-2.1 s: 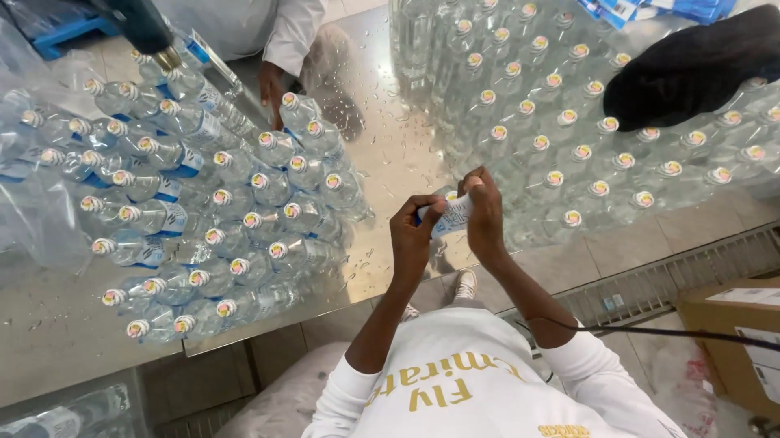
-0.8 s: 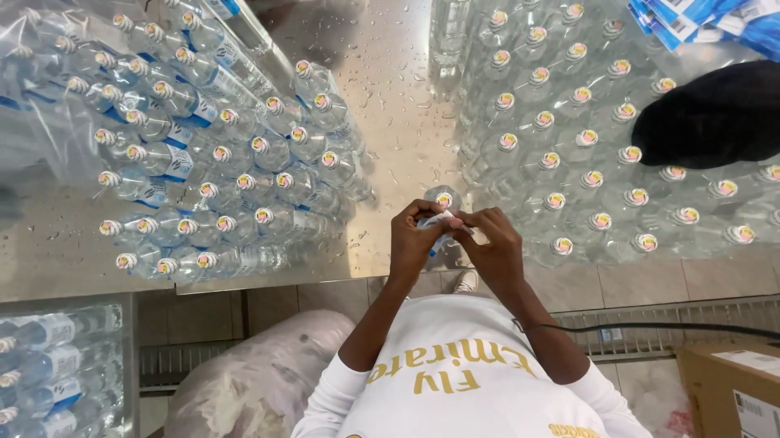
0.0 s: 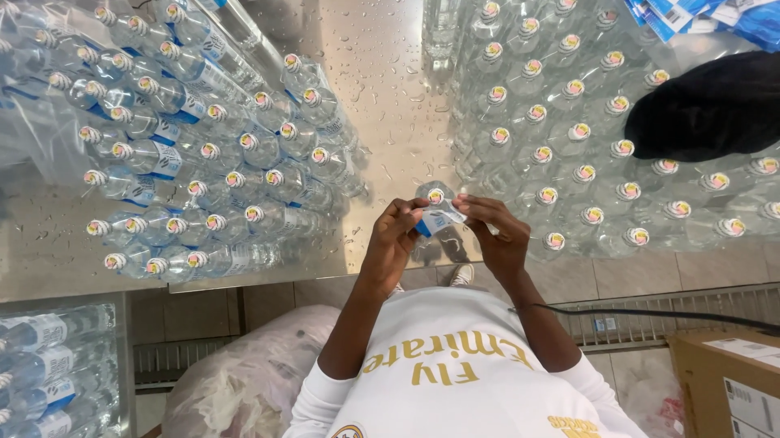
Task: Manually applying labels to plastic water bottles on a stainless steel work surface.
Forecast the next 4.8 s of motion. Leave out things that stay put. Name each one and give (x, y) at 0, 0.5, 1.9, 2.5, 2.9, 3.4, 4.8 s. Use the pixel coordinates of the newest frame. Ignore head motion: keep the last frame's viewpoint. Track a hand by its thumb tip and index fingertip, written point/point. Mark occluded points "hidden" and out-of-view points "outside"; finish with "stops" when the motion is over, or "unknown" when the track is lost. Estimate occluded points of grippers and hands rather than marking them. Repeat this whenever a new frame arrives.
left hand: (416, 210)/(409, 213) (428, 190)/(411, 183) (422, 197)/(429, 166) (423, 204)/(426, 168) (429, 212)/(434, 176) (421, 196)/(425, 177) (420, 193)/(430, 177)
right hand: (459, 216)/(459, 208) (462, 213)/(458, 203) (445, 198)/(450, 174) (443, 221)/(453, 186) (444, 210)/(454, 182) (456, 193)/(448, 175) (458, 203)/(456, 182)

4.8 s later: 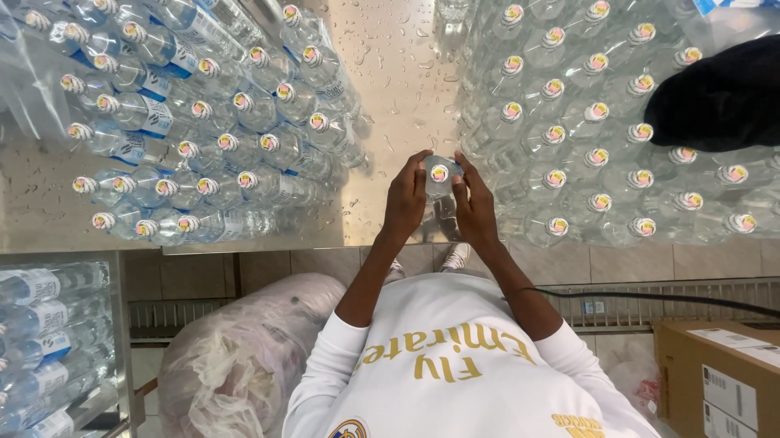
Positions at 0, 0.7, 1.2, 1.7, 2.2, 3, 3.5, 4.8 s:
left hand: (420, 167)/(431, 151) (421, 164)/(435, 154) (423, 157)/(438, 156) (424, 176)/(428, 154) (441, 194)/(418, 161) (414, 171)/(422, 158) (414, 169)/(424, 161) (417, 181)/(424, 165)
right hand: (459, 180)/(458, 157) (460, 175)/(453, 156) (459, 177)/(451, 157) (438, 200)/(457, 161) (456, 189)/(457, 165) (463, 166)/(450, 155) (455, 163)/(444, 156) (468, 175)/(459, 159)

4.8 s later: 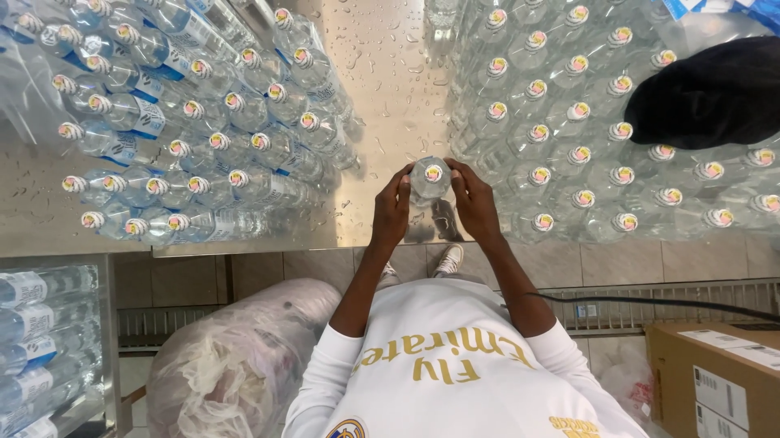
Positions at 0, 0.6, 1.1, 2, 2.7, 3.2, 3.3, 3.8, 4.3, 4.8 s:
clear water bottle: (430, 181) (431, 180) (428, 178) (430, 182) (426, 184) (424, 185) (426, 185) (354, 190) (319, 166) (312, 139)
blue and white sleeve label: hidden hidden hidden hidden hidden hidden hidden hidden (321, 172) (314, 146)
left hand: (406, 178)/(413, 163) (411, 168)/(427, 155) (411, 159)/(431, 148) (422, 155)/(440, 153) (403, 172)/(418, 157) (401, 179)/(407, 169) (401, 176)/(407, 171) (358, 217)/(334, 192) (334, 173)/(316, 181) (354, 192)/(332, 183)
right hand: (456, 172)/(447, 157) (449, 159)/(440, 151) (446, 159)/(435, 153) (451, 193)/(456, 175) (437, 199)/(449, 171) (415, 214)/(448, 168) (412, 211)/(438, 173) (353, 213)/(370, 170) (467, 170)/(466, 138) outside

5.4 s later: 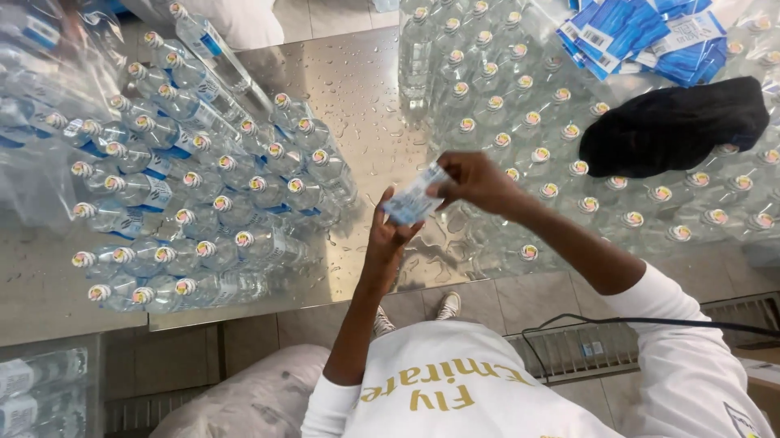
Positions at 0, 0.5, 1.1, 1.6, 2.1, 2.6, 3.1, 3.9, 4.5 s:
blue and white sleeve label: (417, 196) (387, 228) (367, 235) (381, 244) (413, 237) (408, 242) (416, 254) (403, 217) (401, 217)
clear water bottle: (460, 181) (456, 183) (399, 220) stops
left hand: (411, 228)/(391, 188) (372, 234)/(378, 230) (350, 237)/(351, 228) (358, 204)/(386, 225) (414, 235)/(405, 219) (423, 246)/(408, 238) (414, 252)/(412, 237) (393, 210)/(394, 203) (385, 220)/(390, 179)
right hand: (438, 191)/(437, 179) (460, 173)/(470, 168) (402, 218)/(399, 204) (366, 282)/(388, 291) (429, 197)/(442, 218) (421, 254)/(409, 227) (426, 252)/(430, 244) (406, 237)/(408, 232) (408, 217)/(414, 220)

